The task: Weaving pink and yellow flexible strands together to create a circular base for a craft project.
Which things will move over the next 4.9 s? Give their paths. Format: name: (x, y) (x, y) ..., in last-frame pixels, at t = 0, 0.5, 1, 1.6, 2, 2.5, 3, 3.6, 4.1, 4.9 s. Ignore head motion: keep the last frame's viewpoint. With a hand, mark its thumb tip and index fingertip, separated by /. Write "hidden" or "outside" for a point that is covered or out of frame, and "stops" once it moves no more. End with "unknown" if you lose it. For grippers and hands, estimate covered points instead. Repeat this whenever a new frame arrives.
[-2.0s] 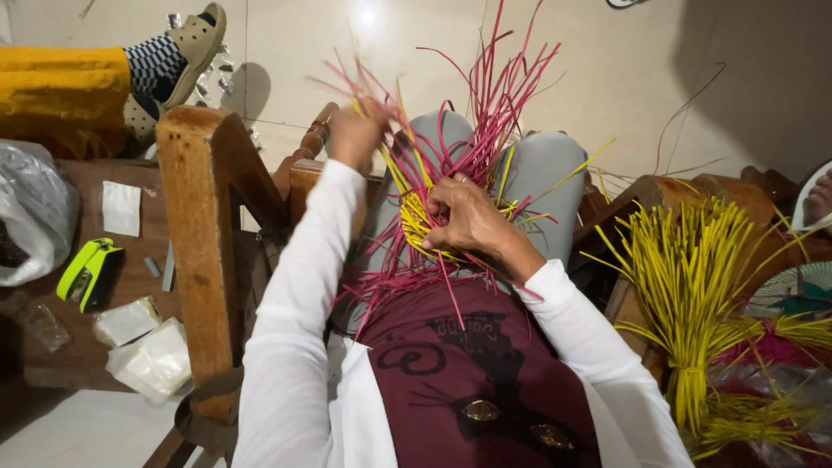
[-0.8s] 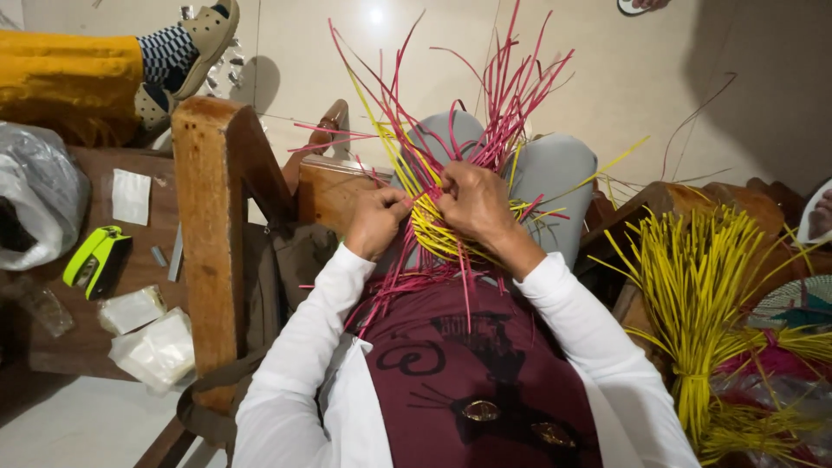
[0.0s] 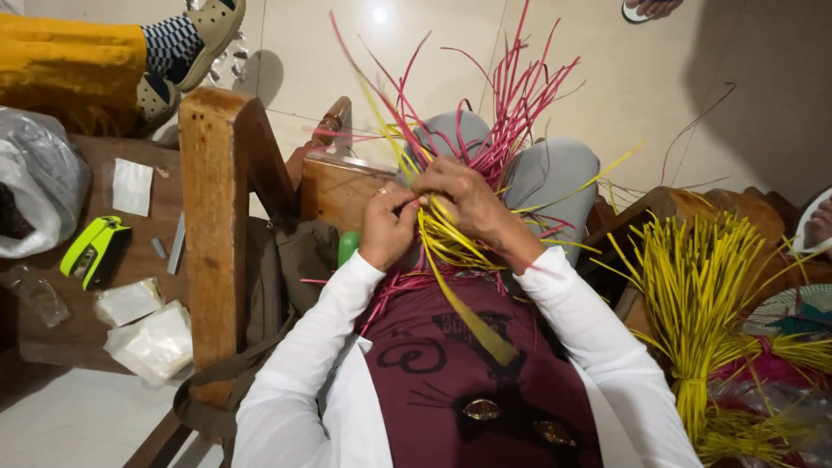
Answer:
left hand: (417, 201)/(423, 199) (425, 199)/(427, 194) (428, 199)/(430, 199) (421, 190)/(429, 192) (428, 196)/(430, 197) (427, 193)/(431, 190) (428, 193)/(437, 188) (452, 185)/(445, 188) (458, 165)/(445, 164) (379, 45)/(396, 74)
right hand: (422, 198)/(412, 189) (423, 172)/(413, 166) (427, 209)/(431, 198) (435, 218)/(424, 204) (426, 182)/(420, 179) (442, 192)/(432, 184) (447, 182)/(436, 179) (446, 230)/(451, 230) (436, 242)/(453, 229) (439, 246)/(462, 232)

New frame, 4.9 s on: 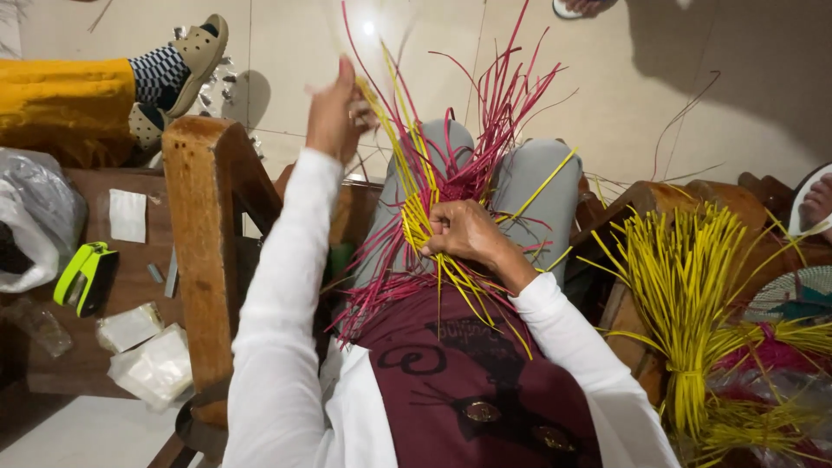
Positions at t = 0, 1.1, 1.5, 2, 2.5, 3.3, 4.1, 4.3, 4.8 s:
pink and yellow woven piece: (435, 214) (431, 225) (435, 227) (462, 230) (462, 225) (465, 224) (447, 238) (440, 253) (440, 253)
single yellow strand: hidden hidden hidden hidden hidden (666, 229) (642, 167) (567, 193) (481, 196)
left hand: (349, 62)/(369, 89) (392, 216)/(387, 216) (316, 248)/(312, 247) (444, 202)/(452, 188) (451, 209)/(455, 190) (453, 206)/(457, 191) (488, 236)/(490, 223) (523, 264)/(544, 251) (488, 218)/(484, 213)
right hand: (425, 253)/(446, 237) (400, 214)/(391, 204) (401, 213)/(395, 203) (429, 266)/(426, 248) (588, 322)/(576, 306) (675, 224)/(672, 225) (647, 115)/(646, 116) (559, 129)/(556, 128) (487, 197)/(472, 192)

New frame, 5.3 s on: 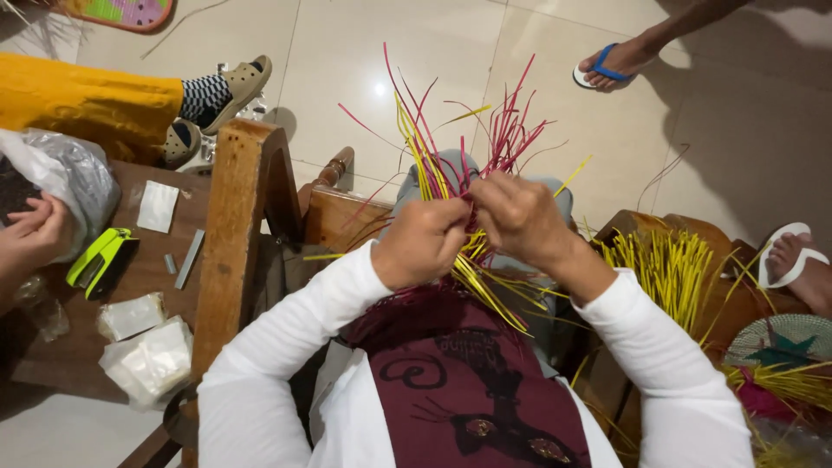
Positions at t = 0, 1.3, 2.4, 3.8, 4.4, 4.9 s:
pink and yellow woven piece: (462, 227) (455, 223) (446, 220) stops
single yellow strand: (468, 205) (455, 203) (402, 211) (392, 136) (469, 270) (465, 271)
left hand: (462, 229)/(464, 229) (451, 208)/(453, 200) (394, 172)/(401, 175) (438, 202)/(443, 193) (431, 197)/(435, 196) (424, 190)/(426, 187)
right hand: (487, 197)/(471, 188) (453, 225)/(450, 225) (424, 299)/(427, 307) (444, 209)/(440, 215) (439, 217)/(432, 219) (442, 226)/(430, 230)

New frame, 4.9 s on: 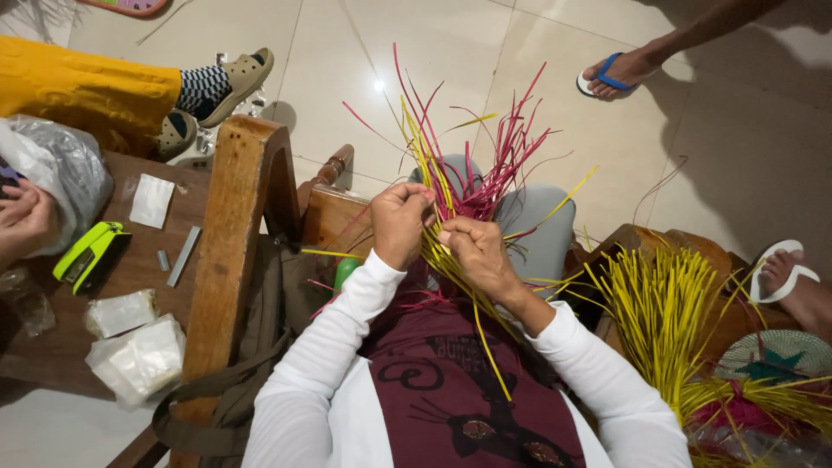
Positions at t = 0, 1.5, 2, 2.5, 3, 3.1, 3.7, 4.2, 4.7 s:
single yellow strand: (468, 279) hidden hidden hidden (543, 281) (538, 276) (502, 245) (474, 178) (329, 164)
left hand: (430, 196)/(432, 192) (390, 152)/(389, 149) (412, 168)/(412, 168) (433, 181)/(433, 179) (526, 259)/(526, 302) (531, 269)/(529, 304) (479, 256)/(503, 252) (371, 244)/(388, 223) (207, 202)/(225, 178)
right hand: (446, 234)/(435, 237) outside (743, 363)/(740, 355) (660, 306)/(660, 312) (572, 277)/(563, 280) (493, 300)/(498, 299) (521, 266)/(501, 259) (570, 143)/(560, 139) (783, 245)/(798, 226)

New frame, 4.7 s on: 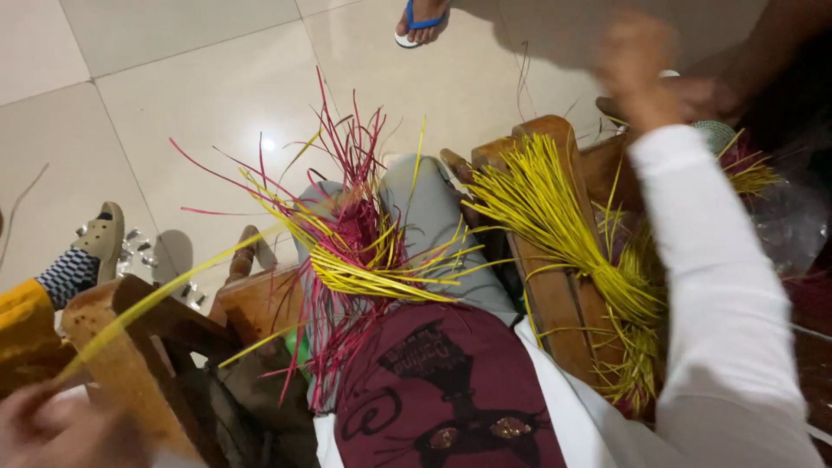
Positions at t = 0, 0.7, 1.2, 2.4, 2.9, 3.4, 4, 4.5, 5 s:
single yellow strand: (162, 292) (267, 199) (268, 202) (287, 191) (303, 189) (358, 290) (316, 305) (342, 220) (307, 277)
left hand: (52, 414)/(59, 379) (248, 286)/(250, 295) (251, 300)/(251, 301) (267, 288)/(271, 289) (278, 271)/(280, 284) (353, 299)/(358, 293) (318, 329)/(328, 319) (271, 365)/(277, 358) (294, 296)/(300, 291)
right hand: (601, 81)/(599, 60) (671, 201)/(717, 176) (656, 170)/(666, 150) (644, 127)/(649, 121) unknown

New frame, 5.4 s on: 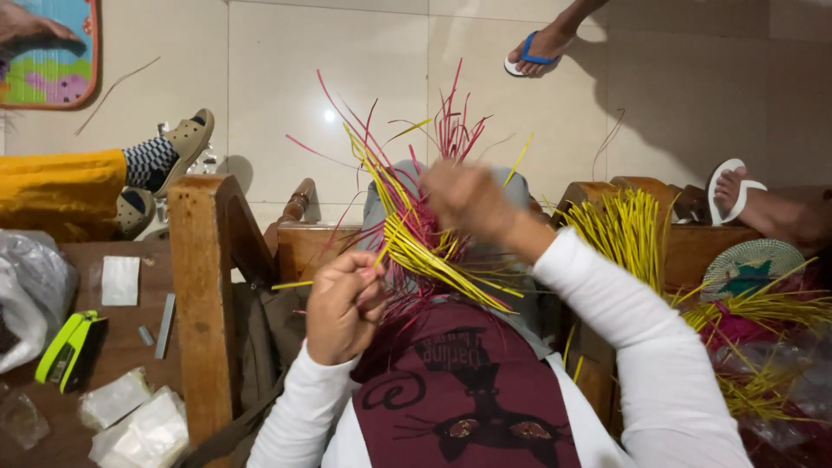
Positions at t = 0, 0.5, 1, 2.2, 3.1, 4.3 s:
single yellow strand: (397, 237) (353, 144) (303, 39) (398, 211) (406, 216) (405, 216)
left hand: (371, 271)/(379, 268) (286, 263)/(290, 252) (384, 188)/(383, 185) (393, 216)/(377, 209) (413, 210)/(402, 210) (403, 210)/(400, 218)
right hand: (435, 192)/(426, 188) (578, 79)/(570, 81) (414, 196)/(410, 199) (414, 230)/(410, 224) (412, 224)/(412, 224) (407, 239)/(412, 240)

